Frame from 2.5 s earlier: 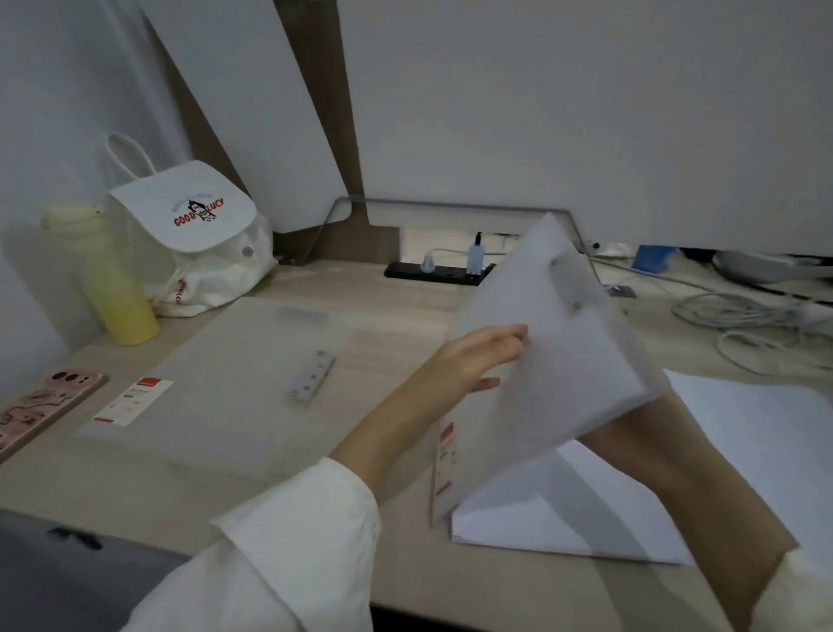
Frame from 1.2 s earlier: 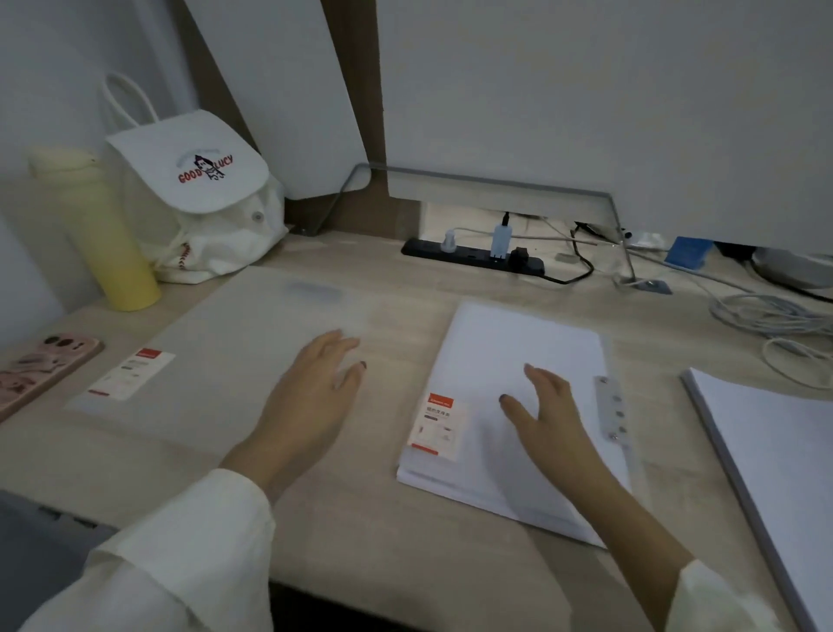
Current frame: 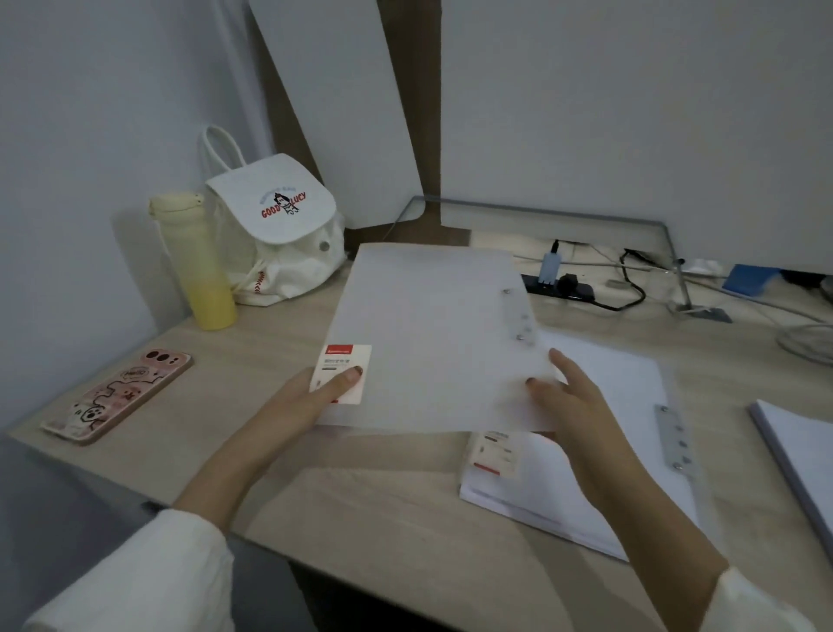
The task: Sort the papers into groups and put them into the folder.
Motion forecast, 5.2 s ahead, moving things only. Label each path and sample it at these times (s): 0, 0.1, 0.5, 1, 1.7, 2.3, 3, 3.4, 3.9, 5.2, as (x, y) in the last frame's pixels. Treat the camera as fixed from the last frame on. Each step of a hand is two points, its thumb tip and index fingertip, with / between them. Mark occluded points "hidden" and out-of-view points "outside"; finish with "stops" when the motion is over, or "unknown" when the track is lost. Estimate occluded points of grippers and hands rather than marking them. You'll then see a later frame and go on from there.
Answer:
translucent clip folder with red label: (432, 339) (498, 340) (637, 451) (649, 443) (501, 411) (494, 422) (493, 422) (495, 423) (495, 424) (484, 422)
left hand: (355, 364)/(360, 371) (412, 362)/(411, 365) (557, 434)/(535, 443) (557, 420)/(535, 437) (359, 302)/(380, 313) (344, 397)/(354, 397) (344, 384)/(357, 391) (343, 370)/(361, 382) (344, 354)/(363, 367) (532, 372)/(528, 346)
right hand: (530, 376)/(543, 343) (593, 392)/(608, 357) (738, 526)/(754, 494) (781, 341)/(716, 307) (480, 452)/(484, 411) (510, 410)/(513, 378) (507, 408)/(512, 376) (509, 409)/(514, 376) (509, 409)/(514, 376) (572, 392)/(574, 368)

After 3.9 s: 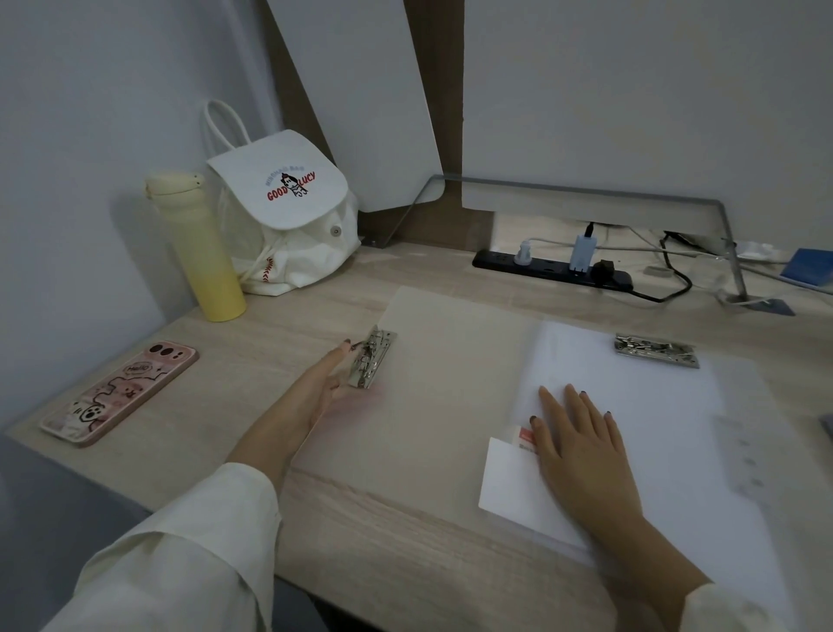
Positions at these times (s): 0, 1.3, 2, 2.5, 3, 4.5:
translucent clip folder with red label: (521, 430) (500, 423) stops
left hand: (353, 351)/(374, 366) (565, 375)/(559, 344) (619, 415)/(584, 364) (619, 417)/(583, 366) (602, 413)/(579, 368) outside
right hand: (538, 416)/(543, 378) (609, 397)/(611, 368) (637, 363)/(620, 332) (685, 338)/(704, 301) (749, 378)/(740, 341) outside

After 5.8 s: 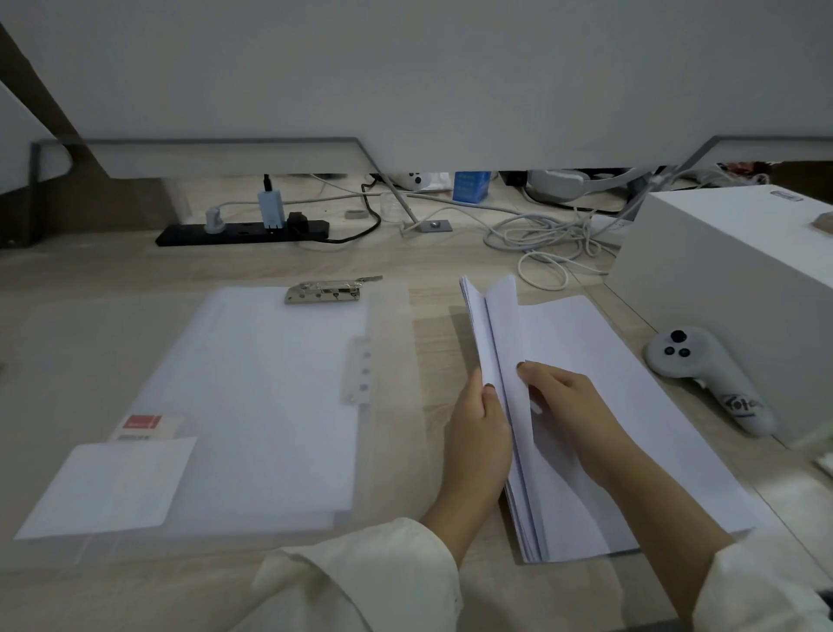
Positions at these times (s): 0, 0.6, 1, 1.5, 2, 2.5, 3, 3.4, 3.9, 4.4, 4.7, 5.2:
stack of white paper: (605, 417) (613, 421) (613, 414) (583, 386) (350, 375) (293, 436) (299, 411) (299, 413) (302, 415) (299, 414) (297, 413) (292, 401)
stack of white paper: (527, 495) (527, 505) (561, 352) stops
left hand: (489, 378)/(478, 351) (522, 380)/(500, 351) (555, 378)/(520, 348) (524, 351)/(537, 331) (202, 310)/(216, 317) (197, 400)/(176, 405) (210, 376)/(206, 383) (210, 374)/(209, 380) (210, 380)/(212, 391) (208, 384)/(207, 394) (202, 375)/(227, 331) (292, 348)/(282, 338)
right hand: (522, 369)/(539, 398) (510, 365)/(494, 378) (531, 373)/(538, 403) (604, 317)/(608, 298) (457, 322)/(444, 336) (394, 379)/(389, 398) (388, 349)/(388, 361) (387, 353)/(389, 368) (392, 358)/(405, 378) (398, 361)/(416, 379) (394, 359)/(400, 328) (396, 331)/(382, 347)

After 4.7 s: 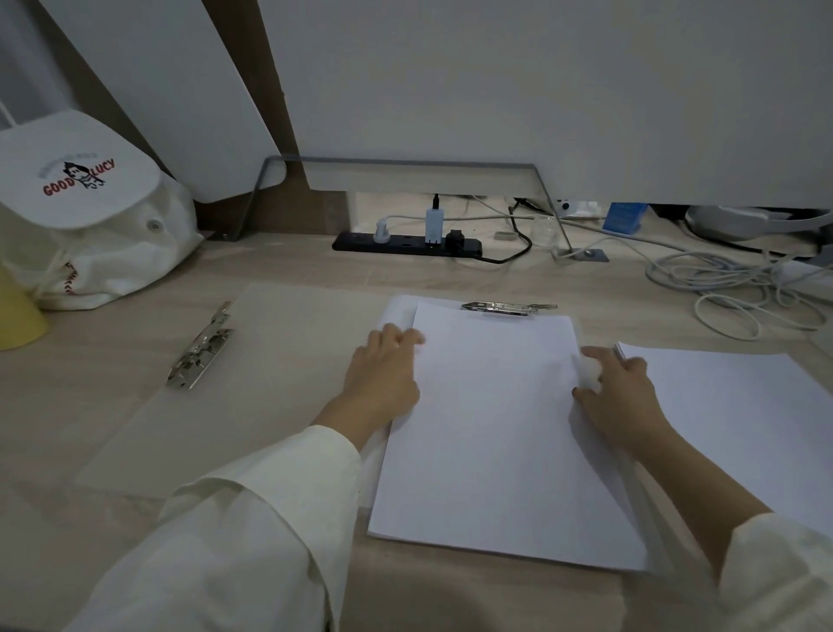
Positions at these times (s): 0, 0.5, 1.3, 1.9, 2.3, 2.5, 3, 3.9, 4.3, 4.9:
stack of white paper: (742, 430) (742, 430) (742, 430) (742, 430) (742, 430) (742, 430) (742, 430) (718, 483) (743, 482) (610, 326)
left hand: (401, 374)/(420, 337) (487, 363)/(461, 350) (484, 366)/(470, 324) (482, 365)/(470, 323) (483, 366)/(471, 324) (484, 364)/(471, 322) (481, 366)/(469, 326) (702, 484)/(668, 420) (699, 480)/(666, 416) (538, 291)/(542, 284)
right hand: (578, 388)/(580, 358) (583, 361)/(572, 374) (541, 309)/(536, 300) (509, 324)/(472, 284) (485, 333)/(467, 294) (486, 331)/(469, 290) (495, 331)/(471, 294) outside outside (780, 281)/(739, 271)

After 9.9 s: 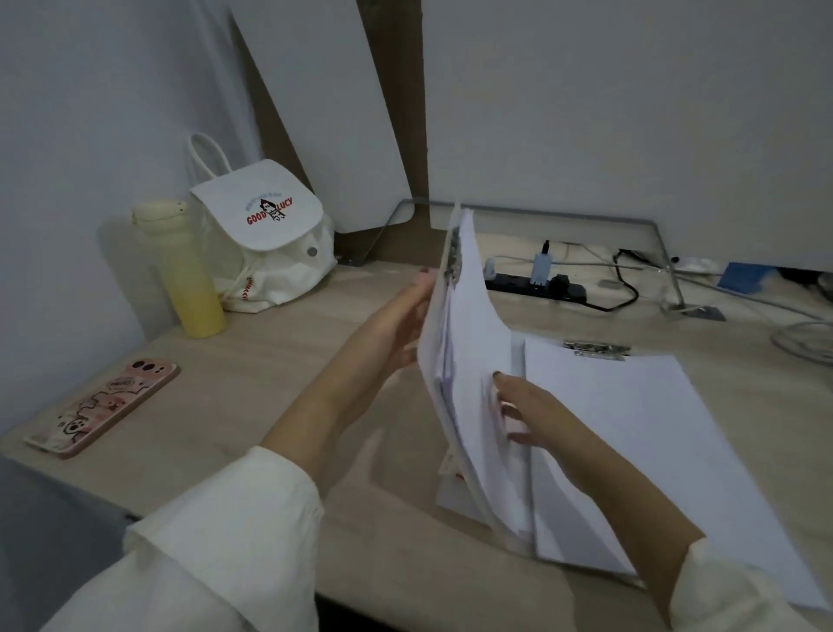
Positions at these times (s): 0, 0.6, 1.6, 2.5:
translucent clip folder with red label: (458, 489) (458, 489) (564, 469) (371, 377)
translucent clip folder with red label: (501, 417) (640, 437) (563, 435) (369, 356)
stack of white paper: (644, 450) (644, 450) (553, 448) (378, 374)
stack of white paper: (479, 371) (654, 441) (568, 443) (371, 360)
left hand: (433, 282)/(467, 285) (593, 429)/(563, 392) (501, 419)/(496, 399) (282, 373)/(274, 355)
right hand: (494, 371)/(484, 375) (767, 411)/(733, 423) (662, 468)/(674, 441) (424, 380)/(430, 363)

